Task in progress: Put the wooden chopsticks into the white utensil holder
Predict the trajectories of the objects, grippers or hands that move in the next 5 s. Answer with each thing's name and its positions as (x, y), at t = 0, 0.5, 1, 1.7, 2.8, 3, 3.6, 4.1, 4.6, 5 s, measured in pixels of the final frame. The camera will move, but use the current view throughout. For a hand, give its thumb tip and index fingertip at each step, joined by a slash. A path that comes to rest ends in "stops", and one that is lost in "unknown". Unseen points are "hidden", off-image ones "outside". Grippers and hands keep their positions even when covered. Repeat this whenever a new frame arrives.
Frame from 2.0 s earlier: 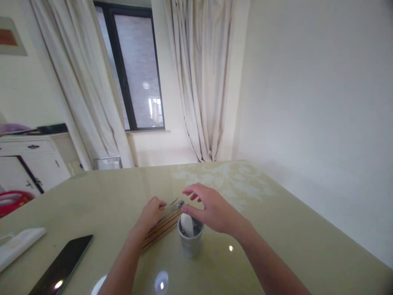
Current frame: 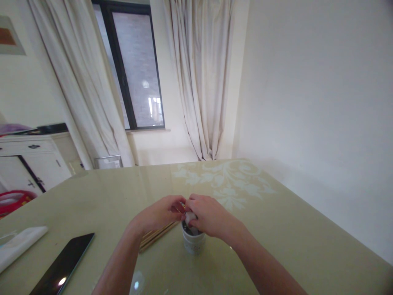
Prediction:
white utensil holder: (193, 238) (193, 238) (193, 238) (193, 238) (193, 238) (193, 238) (193, 238) (193, 238) (197, 232) (209, 239)
white ceramic spoon: (192, 222) (195, 223) (198, 221) (188, 193) (161, 205) (162, 206) (164, 205) (158, 207) stops
left hand: (187, 217)/(188, 213) (187, 217)/(190, 211) (189, 212)/(190, 209) (184, 197)/(186, 197) (159, 206)/(160, 208) (159, 206)/(160, 208) (159, 203)/(162, 206) (170, 201)/(171, 186) (201, 239)/(189, 212) (203, 274)/(205, 227)
right hand: (193, 219)/(191, 217) (192, 230)/(196, 219) (193, 218)/(201, 215) (191, 194)/(190, 188) (189, 193)/(188, 187) (189, 192)/(188, 187) (220, 205)/(212, 198) (223, 214)/(213, 211) (225, 221)/(210, 208) (212, 263)/(211, 212)

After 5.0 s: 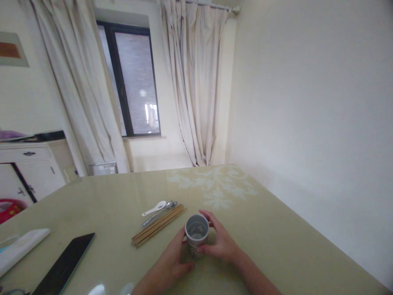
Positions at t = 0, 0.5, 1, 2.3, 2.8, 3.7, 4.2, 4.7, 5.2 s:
white utensil holder: (197, 234) (196, 235) (196, 234) (194, 231) (194, 231) (193, 214) stops
wooden chopstick: hidden hidden hidden (199, 180) (193, 201) (196, 195) (195, 194) (194, 190) (194, 190)
left hand: (191, 265)/(195, 224) (163, 230)/(166, 229) (164, 229)/(168, 228) (177, 190)/(183, 195) (169, 218)/(171, 220) (196, 234)/(194, 197) (165, 224)/(169, 223) (167, 223)/(170, 224) (187, 197)/(188, 199)
right hand: (198, 253)/(200, 212) (195, 259)/(195, 222) (193, 257)/(193, 221) (208, 178)/(205, 185) (191, 200)/(194, 206) (197, 192)/(194, 190) (198, 189)/(194, 183) (198, 190)/(194, 185) (189, 189)/(185, 193)

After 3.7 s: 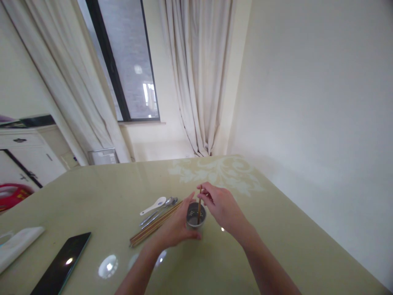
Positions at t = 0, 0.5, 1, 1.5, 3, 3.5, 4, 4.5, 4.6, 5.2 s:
wooden chopstick: (200, 206) (198, 203) (195, 196) stops
wooden chopstick: hidden hidden hidden (186, 201) (200, 199) (197, 196) stops
wooden chopstick: hidden hidden hidden hidden (164, 210) (198, 191) (203, 202) (206, 200) (206, 200) (200, 197)
left hand: (198, 238)/(197, 196) (166, 220)/(170, 218) (168, 220)/(170, 221) (189, 203)/(190, 203) (171, 200)/(170, 207) (177, 197)/(178, 200) (164, 218)/(166, 217) (164, 219)/(166, 219) (164, 218)/(165, 219) (179, 200)/(178, 204)
right hand: (200, 195)/(197, 192) (201, 190)/(197, 183) (201, 191)/(197, 184) (191, 194)/(187, 198) (203, 191)/(198, 195) (211, 180)/(209, 186) (212, 181)/(211, 190) (208, 189)/(216, 199) (207, 193)/(211, 200) (205, 185)/(206, 195)

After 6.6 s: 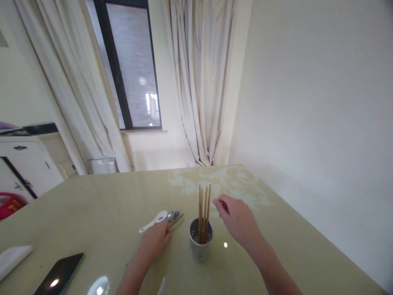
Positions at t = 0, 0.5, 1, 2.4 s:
wooden chopstick: hidden (188, 235) (211, 212) (209, 216)
wooden chopstick: hidden (145, 250) (145, 250) (197, 217)
left hand: (166, 234)/(167, 235) (193, 219)/(192, 225) (178, 209)/(180, 216) (195, 222)/(193, 224)
right hand: (216, 201)/(219, 213) (200, 212)/(197, 216) (225, 195)/(221, 194) (210, 202)/(207, 206)

